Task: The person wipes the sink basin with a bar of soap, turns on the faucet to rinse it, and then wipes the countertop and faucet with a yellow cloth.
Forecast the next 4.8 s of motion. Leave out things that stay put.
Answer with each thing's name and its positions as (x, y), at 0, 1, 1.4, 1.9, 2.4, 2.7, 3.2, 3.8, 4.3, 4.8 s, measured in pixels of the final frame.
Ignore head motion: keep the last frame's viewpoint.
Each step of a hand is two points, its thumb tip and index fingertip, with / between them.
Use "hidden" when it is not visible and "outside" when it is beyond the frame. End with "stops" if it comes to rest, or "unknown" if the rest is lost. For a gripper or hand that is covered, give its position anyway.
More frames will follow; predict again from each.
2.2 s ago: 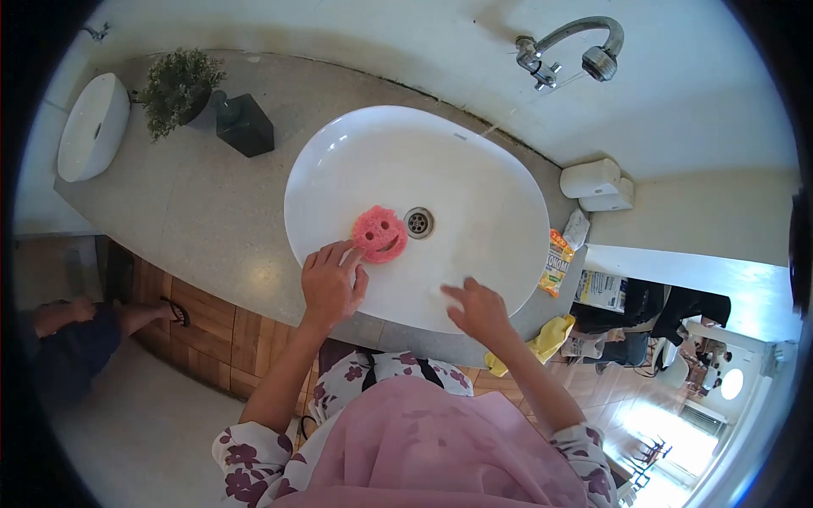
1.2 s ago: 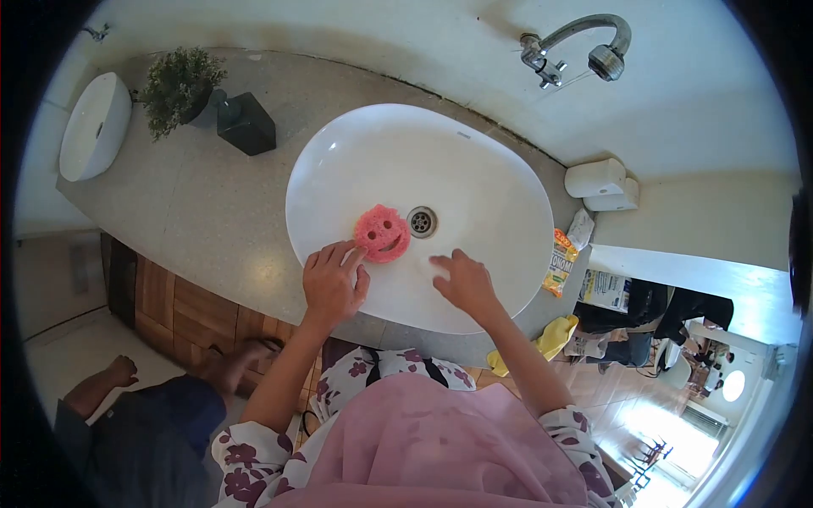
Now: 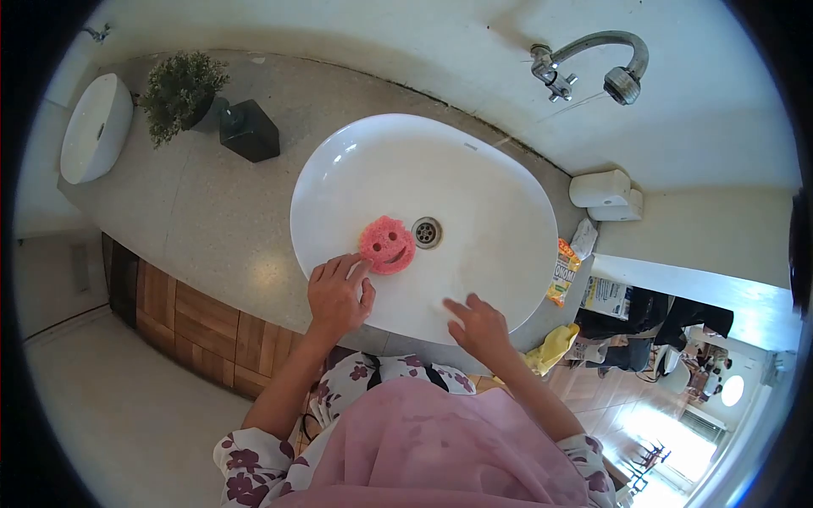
white soap bar: (451, 312) (446, 273) (451, 282) (455, 286) (467, 264) stops
right hand: (448, 323)/(441, 301) (445, 292)/(444, 268) (449, 301)/(449, 277) (462, 277)/(465, 251) (562, 80)/(556, 80) (568, 75)/(557, 84) (567, 70)/(554, 86) (556, 74)/(562, 67) (556, 71)/(557, 74) (554, 71)/(556, 74)

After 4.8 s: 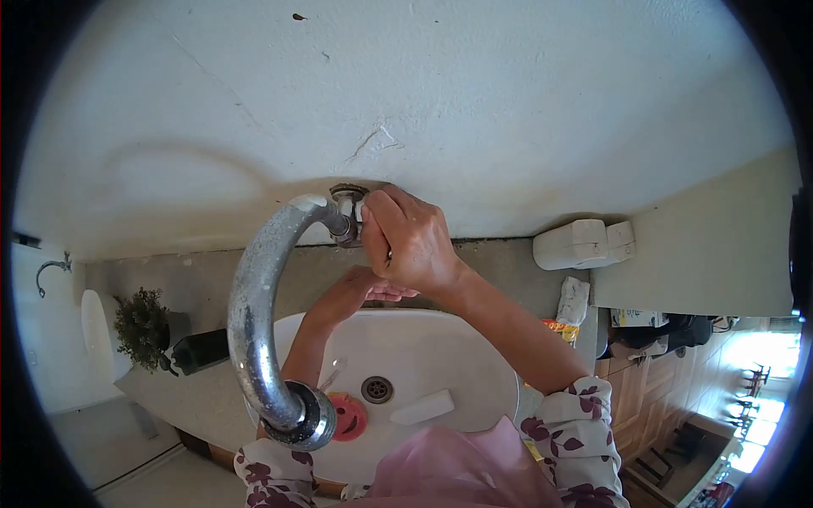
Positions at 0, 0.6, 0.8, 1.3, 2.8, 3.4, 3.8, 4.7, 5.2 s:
yellow cloth: (531, 450) (531, 450) (531, 450) (531, 450) (316, 294) (438, 297) (471, 314) (465, 442) (570, 415)
left hand: (388, 268)/(406, 282) (389, 282)/(413, 292) (350, 299)/(386, 295) (290, 328)/(289, 315) (291, 332)/(274, 320) (290, 332)/(273, 321) (288, 330)/(269, 316) (286, 325)/(261, 308) (287, 327)/(264, 310)
right hand: (371, 210)/(375, 214) (362, 215)/(373, 212) (357, 239)/(376, 195) (551, 319)/(550, 307) (346, 301)/(328, 305) (465, 333)/(457, 323) (484, 363)/(484, 343) (472, 455)/(465, 451) (557, 429)/(564, 413)

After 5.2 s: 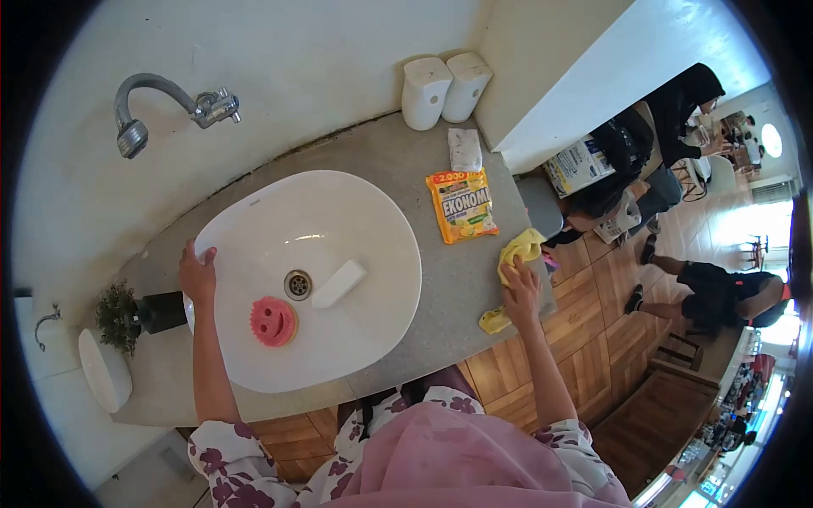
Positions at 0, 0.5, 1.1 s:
yellow cloth: (516, 267) (427, 311) (279, 387)
left hand: (210, 248)/(191, 239) (210, 248)/(191, 232) (179, 374)/(165, 356)
right hand: (511, 289)/(508, 267) (422, 341)/(413, 322) (284, 401)/(270, 386)

